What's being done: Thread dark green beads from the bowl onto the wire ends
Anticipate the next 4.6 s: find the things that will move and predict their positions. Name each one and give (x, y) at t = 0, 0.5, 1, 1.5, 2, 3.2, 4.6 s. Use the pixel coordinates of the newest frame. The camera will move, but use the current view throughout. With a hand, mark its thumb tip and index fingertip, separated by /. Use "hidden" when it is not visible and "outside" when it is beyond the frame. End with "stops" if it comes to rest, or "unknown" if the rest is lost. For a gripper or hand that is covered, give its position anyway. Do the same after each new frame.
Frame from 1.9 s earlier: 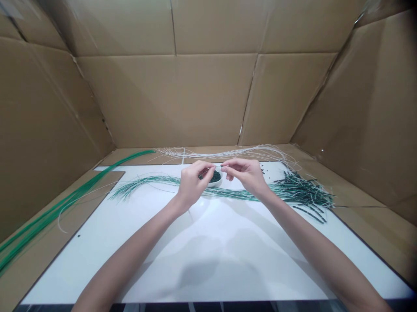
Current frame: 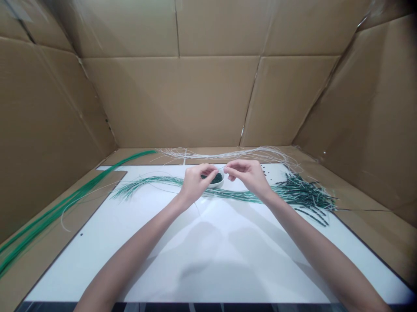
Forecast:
single beaded wire strand: (220, 170) (220, 171) (222, 170) (207, 173) (210, 173) (192, 181) (207, 159)
left hand: (218, 172)/(218, 174) (219, 173)/(220, 175) (219, 177)/(219, 178) (212, 169)/(211, 171) (202, 172)/(203, 170) (189, 180)/(188, 181) (197, 146)/(196, 147)
right hand: (224, 170)/(225, 171) (224, 170)/(224, 171) (232, 162)/(231, 164) (216, 167)/(218, 168) (211, 169)/(211, 171) (245, 180)/(245, 179) (214, 172)/(212, 178)

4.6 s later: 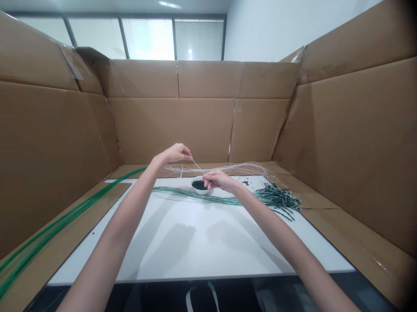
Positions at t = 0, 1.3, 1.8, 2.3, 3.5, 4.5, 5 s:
single beaded wire strand: (199, 168) (199, 176) (197, 179) (203, 190) (206, 174) (206, 174) (209, 175)
left hand: (192, 159)/(191, 160) (191, 170)/(191, 173) (190, 175)/(190, 177) (184, 188)/(187, 183) (209, 175)/(208, 177) stops
right hand: (203, 176)/(203, 182) (204, 180)/(201, 184) (199, 183)/(197, 186) (207, 189)/(206, 193) (208, 172)/(206, 174) (209, 174)/(205, 177) (209, 172)/(208, 173)

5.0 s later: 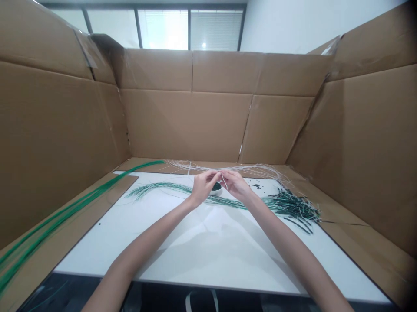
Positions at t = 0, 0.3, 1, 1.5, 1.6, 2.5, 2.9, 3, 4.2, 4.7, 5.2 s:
single beaded wire strand: (222, 176) (220, 176) (215, 178) (209, 178) (210, 178) (213, 181) (214, 184) (214, 183) (218, 196) (213, 186) hidden
left hand: (220, 175)/(222, 176) (220, 174)/(221, 176) (205, 188)/(207, 185) (201, 171)/(200, 175) (202, 172)/(201, 175) (206, 172)/(205, 175) (212, 180)/(211, 182) (210, 178)/(209, 181) (168, 171)/(166, 175) unknown
right hand: (222, 172)/(220, 173) (221, 172)/(219, 174) (228, 168)/(227, 169) (228, 168)/(227, 167) (222, 173)/(221, 168) (219, 194)/(215, 196) (216, 186)/(214, 192) (218, 187)/(216, 194) (304, 202)/(307, 203) (288, 200)/(295, 198) (295, 187)/(299, 190)

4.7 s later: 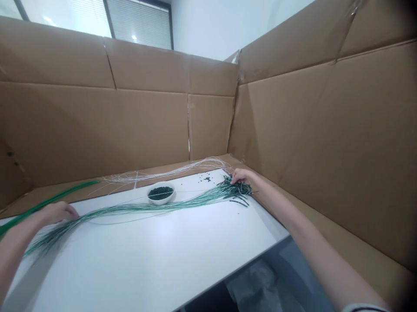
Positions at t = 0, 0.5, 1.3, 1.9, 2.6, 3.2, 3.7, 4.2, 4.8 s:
bundle of beaded green and white wires: (166, 207) (166, 207) (166, 207) (168, 207) (185, 205) (187, 209) (186, 216) (184, 210) (169, 181)
right hand: (230, 186)/(235, 182) (233, 173)/(236, 175) (185, 203)/(185, 205) (190, 203)/(187, 205) unknown

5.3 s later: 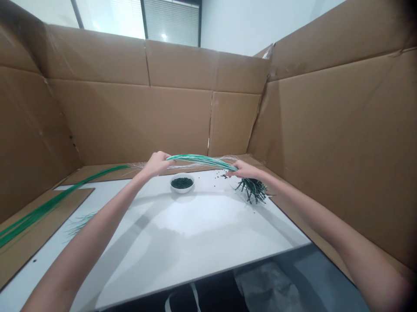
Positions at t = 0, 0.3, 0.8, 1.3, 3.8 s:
bundle of beaded green and white wires: (197, 159) (200, 153) (205, 144) (200, 144) (186, 197)
left hand: (173, 162)/(167, 166) (170, 161)/(166, 165) (169, 159)/(161, 164) (149, 158)/(139, 163) (115, 209)/(110, 207)
right hand: (227, 175)/(230, 178) (233, 162)/(235, 165) (243, 148)/(246, 152) (250, 150)/(254, 153) (245, 190)/(244, 188)

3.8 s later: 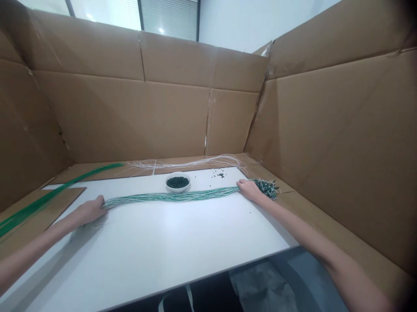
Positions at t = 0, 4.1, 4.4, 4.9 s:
bundle of beaded green and white wires: (181, 197) (170, 201) stops
single white wire: hidden hidden (129, 165) (131, 154)
right hand: (241, 189)/(240, 188) (131, 173)/(127, 174) (127, 173)/(126, 175) (132, 155)/(129, 158)

